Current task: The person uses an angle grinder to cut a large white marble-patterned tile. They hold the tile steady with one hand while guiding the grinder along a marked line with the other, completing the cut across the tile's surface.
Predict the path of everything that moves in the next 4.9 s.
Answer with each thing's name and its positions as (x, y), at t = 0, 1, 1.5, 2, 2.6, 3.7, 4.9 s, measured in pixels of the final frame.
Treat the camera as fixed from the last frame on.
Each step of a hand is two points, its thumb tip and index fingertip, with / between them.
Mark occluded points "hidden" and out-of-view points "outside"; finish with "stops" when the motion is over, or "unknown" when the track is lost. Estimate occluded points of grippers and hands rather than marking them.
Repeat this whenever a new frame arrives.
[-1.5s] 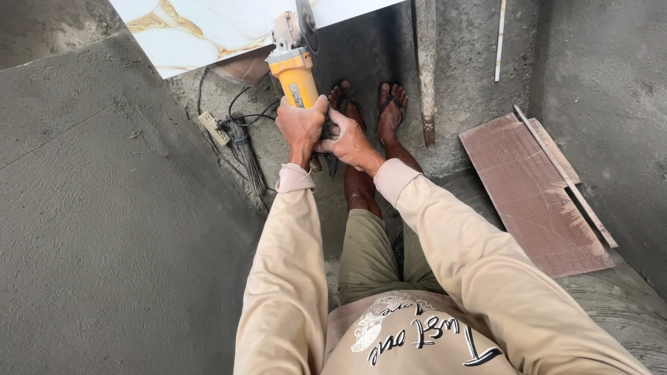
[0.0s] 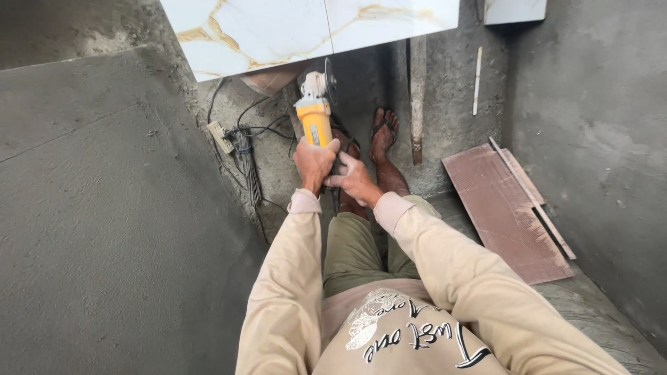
yellow angle grinder: (317, 127) (239, 131) outside outside outside outside outside
left hand: (338, 143)/(321, 145) (281, 154)/(245, 145) outside outside outside outside outside
right hand: (320, 181)/(325, 149) (253, 221)/(269, 154) outside outside outside outside outside

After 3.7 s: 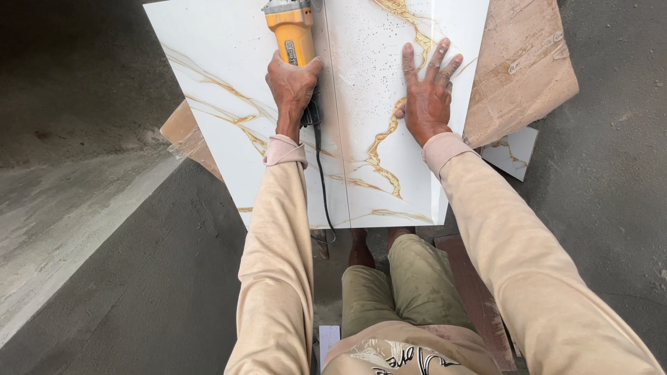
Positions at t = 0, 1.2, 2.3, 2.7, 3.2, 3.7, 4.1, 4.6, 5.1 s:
yellow angle grinder: (295, 46) (293, 50) (294, 52) (294, 55) (294, 55) (296, 59) (295, 61) (297, 64) (296, 66)
left hand: (319, 60)/(303, 62) (315, 66)/(298, 68) (315, 71)/(297, 71) (316, 72)/(298, 72) (315, 74)/(298, 75) (315, 76)/(299, 77) (316, 79)/(299, 79) stops

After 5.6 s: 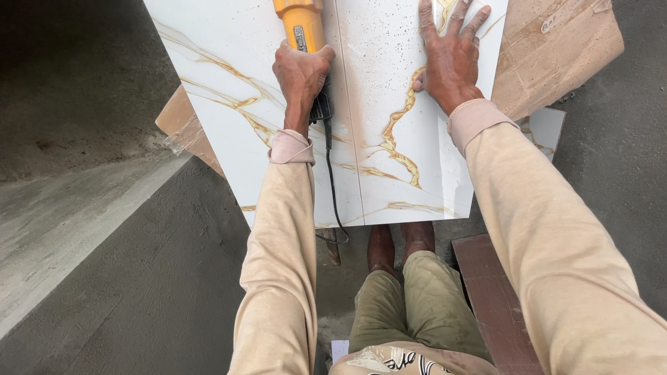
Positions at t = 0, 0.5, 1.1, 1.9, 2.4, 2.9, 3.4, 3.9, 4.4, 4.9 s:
yellow angle grinder: (303, 33) (304, 39) (305, 43) (306, 49) (307, 53) (307, 58) (308, 61) (308, 64) (308, 67) (308, 72)
left hand: (326, 52)/(307, 55) (326, 56)/(308, 60) (328, 60)/(308, 63) (327, 66)/(309, 70) (328, 70)/(310, 74) (329, 74)/(311, 77) (329, 78)/(312, 80) (329, 80)/(312, 84) (330, 83)/(313, 86) (331, 87)/(313, 88)
right hand: (414, 85)/outside (415, 86)/outside (415, 86)/(424, 0) (414, 87)/(422, 2) (416, 86)/(423, 2) (411, 88)/(424, 9) (414, 88)/(425, 16) (415, 91)/(422, 20) (418, 88)/(424, 26) (418, 116)/(426, 53)

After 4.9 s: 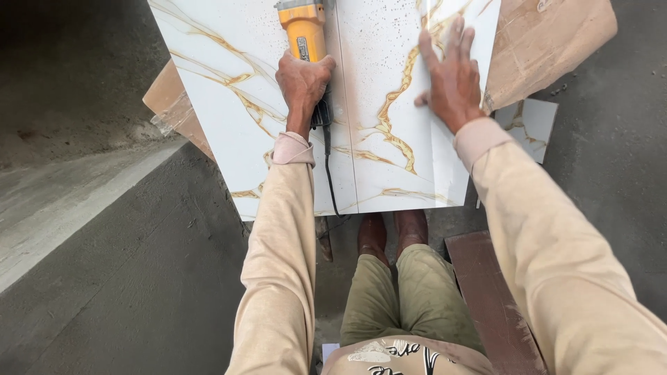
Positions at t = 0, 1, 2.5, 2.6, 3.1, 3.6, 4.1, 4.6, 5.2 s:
yellow angle grinder: (305, 44) (309, 54) (311, 69) (311, 69) (311, 73) (312, 77) (313, 82) (313, 87) (314, 93)
left hand: (328, 61)/(310, 63) (329, 73)/(312, 74) (330, 86)/(313, 87) (330, 88)/(313, 89) (330, 90)/(313, 91) (331, 94)/(315, 95) (332, 97)/(316, 99) (331, 102)/(316, 105) (332, 107)/(317, 110)
right hand: (416, 96)/(425, 28) (421, 115)/(427, 48) stops

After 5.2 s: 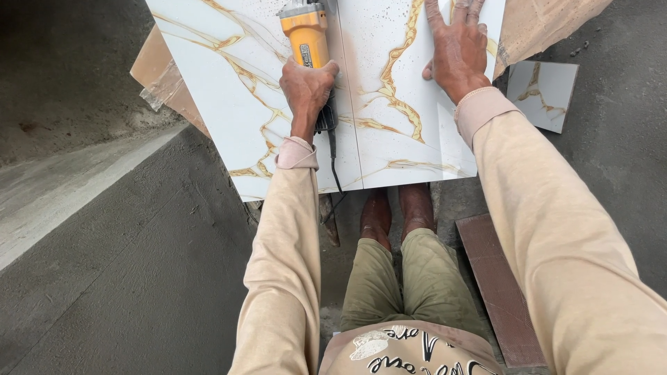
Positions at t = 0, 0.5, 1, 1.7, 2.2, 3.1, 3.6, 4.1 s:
yellow angle grinder: (310, 50) (310, 54) (311, 59) (311, 64) (314, 79) (317, 87) (319, 95) (320, 99)
left hand: (330, 66)/(314, 71) (332, 69)/(315, 74) (335, 71)/(316, 76) (336, 74)/(315, 82) (336, 94)/(318, 97) (337, 102)/(319, 104) (337, 110)/(322, 111) (339, 116)/(324, 116)
right hand: (430, 72)/outside (428, 73)/outside (428, 73)/outside (426, 71)/(432, 7) (421, 125)/(430, 67) stops

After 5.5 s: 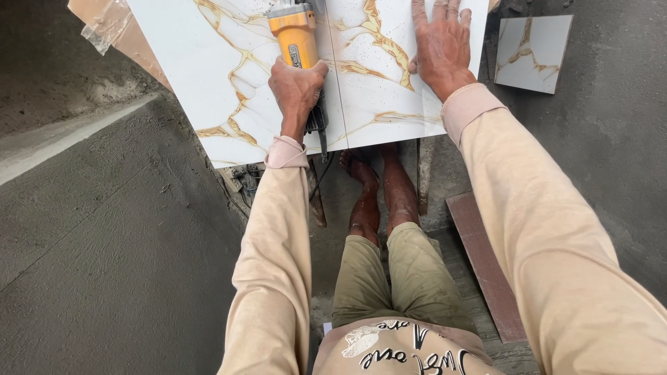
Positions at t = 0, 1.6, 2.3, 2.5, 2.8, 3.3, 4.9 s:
yellow angle grinder: (298, 50) (302, 66) (304, 74) (304, 76) (305, 77) (306, 81) (308, 104)
left hand: (321, 65)/(302, 70) (324, 80)/(307, 83) (326, 88)/(309, 91) (326, 89)/(309, 93) (328, 91)/(310, 94) (329, 95)/(310, 99) (330, 118)/(308, 115)
right hand: (414, 63)/outside (414, 66)/(419, 9) (419, 64)/(421, 18) (422, 65)/(423, 35) (420, 66)/(426, 45) (418, 65)/(422, 38) unknown

